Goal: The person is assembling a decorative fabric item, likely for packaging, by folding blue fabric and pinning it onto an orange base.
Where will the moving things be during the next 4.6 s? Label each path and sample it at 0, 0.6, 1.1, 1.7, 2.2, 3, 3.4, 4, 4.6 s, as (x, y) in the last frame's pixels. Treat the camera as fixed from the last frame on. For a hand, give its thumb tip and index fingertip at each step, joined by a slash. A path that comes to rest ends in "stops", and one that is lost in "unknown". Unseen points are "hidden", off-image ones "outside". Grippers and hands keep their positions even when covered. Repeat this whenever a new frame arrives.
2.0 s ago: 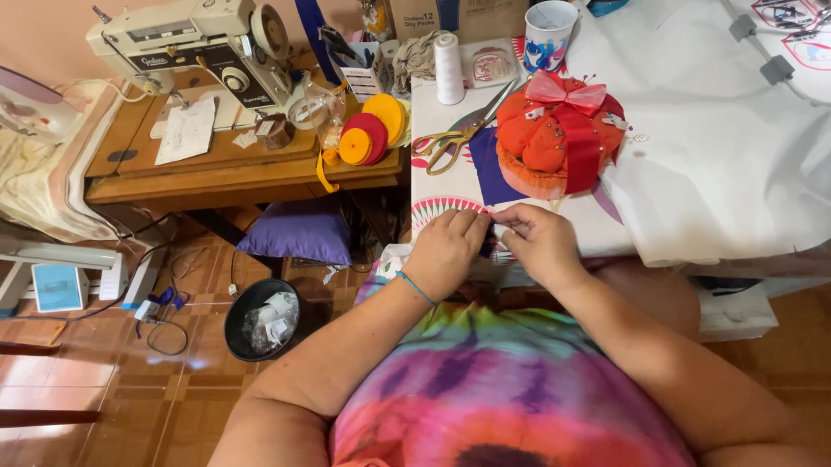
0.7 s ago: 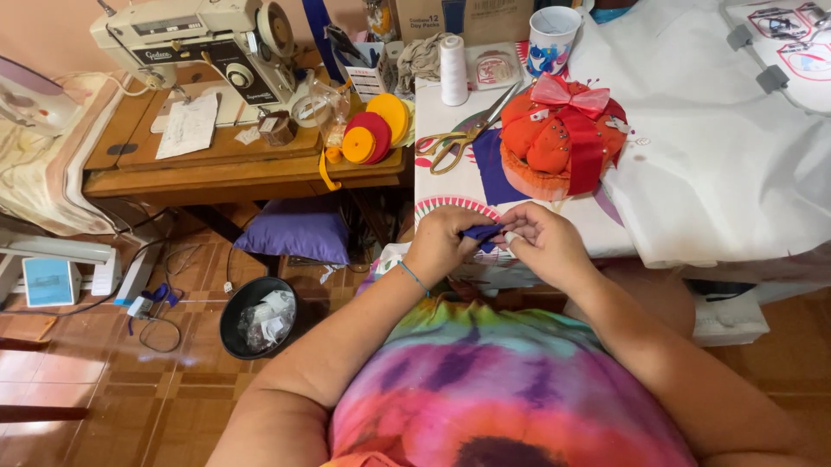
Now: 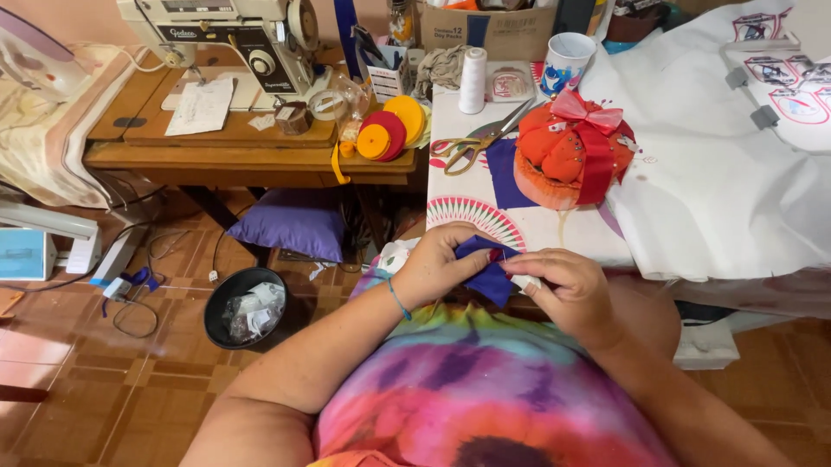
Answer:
blue fabric piece for a bow: (488, 269) (490, 274) (484, 250) (483, 276) (494, 292) (498, 302) (492, 307) (483, 309) (480, 316)
left hand: (495, 258)/(503, 248) (497, 260)/(503, 252) (480, 236)/(486, 229) (482, 266)/(491, 257) (496, 286)/(500, 281) (506, 289)/(509, 280) (502, 294)/(502, 289) (490, 295)/(490, 298) (501, 313)/(497, 305)
right hand: (516, 276)/(508, 270) (518, 267)/(518, 257) (514, 302)/(496, 292) (552, 257)/(544, 244) (516, 280)/(509, 270) (510, 278)/(505, 270) (591, 225)/(588, 218) (669, 224)/(672, 215) (524, 328)/(510, 319)

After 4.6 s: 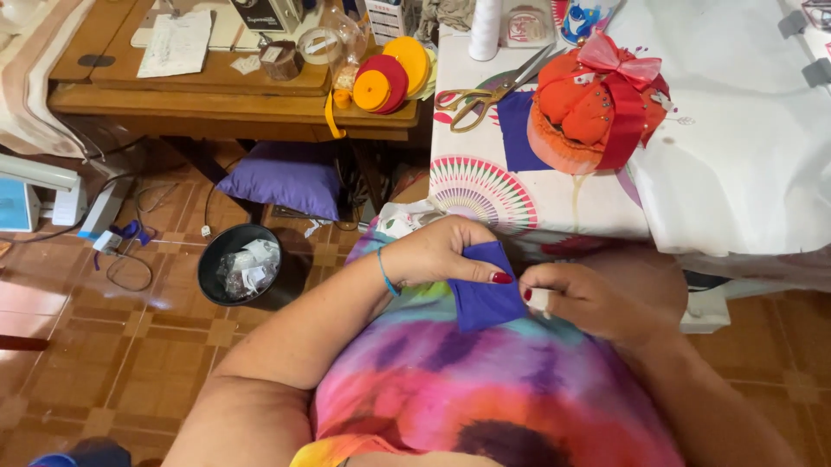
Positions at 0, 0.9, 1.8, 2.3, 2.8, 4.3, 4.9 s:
blue fabric piece for a bow: (486, 288) (489, 288) (499, 249) (484, 235) (476, 234) (508, 254) (523, 257)
left hand: (508, 286)/(505, 277) (495, 286)/(502, 272) (520, 275)/(515, 260) (485, 255)/(478, 255) (474, 251)/(467, 251) (508, 274)/(504, 263) (507, 279)/(507, 257)
right hand: (531, 301)/(516, 290) (530, 289)/(520, 280) (522, 279)/(526, 263) (526, 275)/(515, 265) (552, 267)/(540, 248) (532, 274)/(526, 279) (533, 274)/(537, 269)

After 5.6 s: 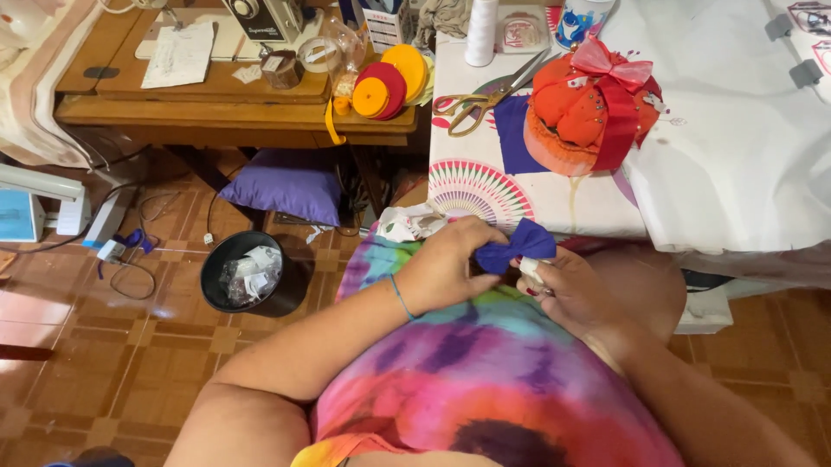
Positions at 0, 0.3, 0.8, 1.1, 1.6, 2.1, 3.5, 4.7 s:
blue fabric piece for a bow: (515, 248) (515, 241) (504, 237) (492, 225) (516, 300) (508, 237) (492, 229) (495, 255)
left hand: (500, 280)/(509, 239) (506, 256)/(505, 238) (498, 248)/(498, 231) (488, 237)/(484, 221) (502, 303)/(513, 289) (490, 253)/(494, 235) (472, 252)/(478, 231) (492, 273)/(489, 260)
right hand: (518, 263)/(538, 272) (514, 264)/(536, 274) (512, 266)/(512, 270) (507, 272)/(499, 250) (522, 269)/(520, 264) (491, 284)/(493, 277) (498, 271)/(499, 264) (506, 266)/(512, 282)

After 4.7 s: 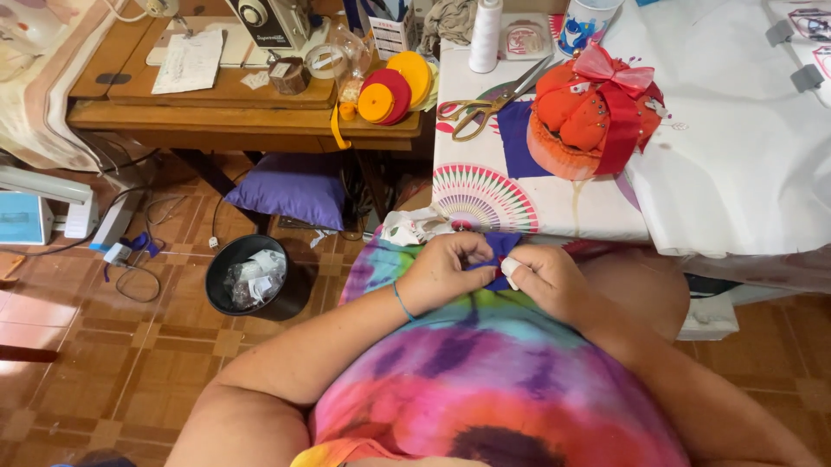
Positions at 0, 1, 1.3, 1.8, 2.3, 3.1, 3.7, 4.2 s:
blue fabric piece for a bow: (500, 257) (490, 233) (491, 242) (494, 253) (491, 253) (489, 250) (487, 268) (490, 288)
left hand: (497, 275)/(494, 262) (489, 246)/(487, 239) (490, 257)/(487, 245) (488, 256)/(496, 249) (485, 265)/(492, 258) (495, 271)/(497, 251) (486, 271)/(486, 271) (483, 295)/(488, 282)
right hand: (511, 268)/(518, 284) (503, 274)/(498, 274) (500, 274)/(493, 272) (501, 273)/(509, 272) (503, 276)/(507, 266) (512, 267)/(500, 236) (504, 287)/(491, 256) (513, 300)/(498, 262)

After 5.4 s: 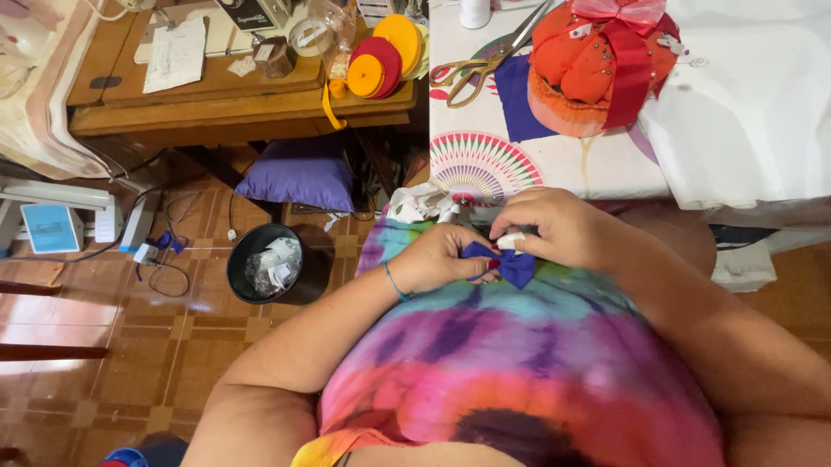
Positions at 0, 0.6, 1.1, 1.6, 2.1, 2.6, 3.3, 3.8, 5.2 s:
blue fabric piece for a bow: (504, 265) (483, 229) (471, 199) (479, 206) (482, 217) stops
left hand: (494, 266)/(502, 259) (473, 236)/(481, 227) (457, 212)/(463, 197) (470, 215)/(474, 200) (478, 229)/(483, 210) (479, 228)/(486, 211) (481, 232)/(489, 214) stops
right hand: (510, 244)/(496, 237) (661, 262)/(598, 237) (719, 365)/(665, 337) (512, 245)/(497, 232) (510, 216)/(502, 216) (513, 218)/(502, 217) (513, 227)/(502, 222) (513, 239)/(506, 228) (514, 239)/(506, 230)

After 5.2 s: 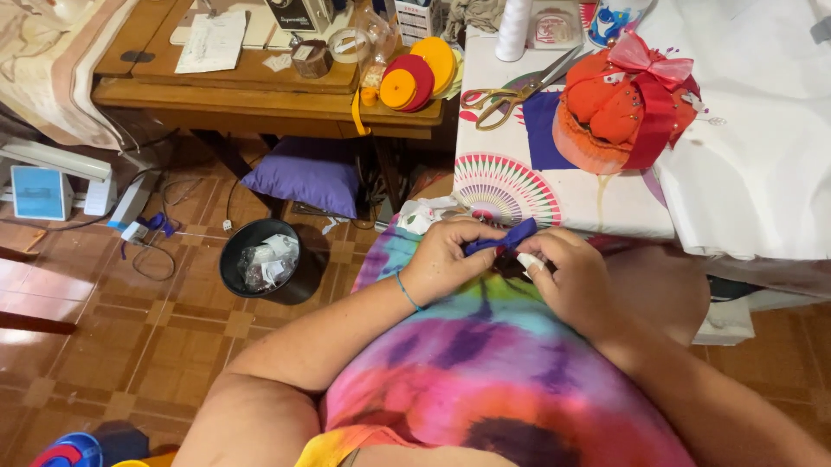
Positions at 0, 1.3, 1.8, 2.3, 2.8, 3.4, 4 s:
blue fabric piece for a bow: (504, 240) (488, 251) (496, 224) (485, 214) (496, 230) (497, 236) (498, 239)
left hand: (496, 252)/(506, 235) (500, 258)/(509, 246) (485, 235)/(491, 221) (475, 224)/(479, 212) (490, 241)/(495, 225) (490, 248)/(495, 229) (492, 252)/(498, 235)
right hand: (528, 260)/(522, 250) (523, 252)/(518, 241) (518, 346)/(510, 350) (515, 365)/(498, 371) (528, 242)/(515, 232) (529, 248)/(517, 238) (527, 252)/(514, 243)

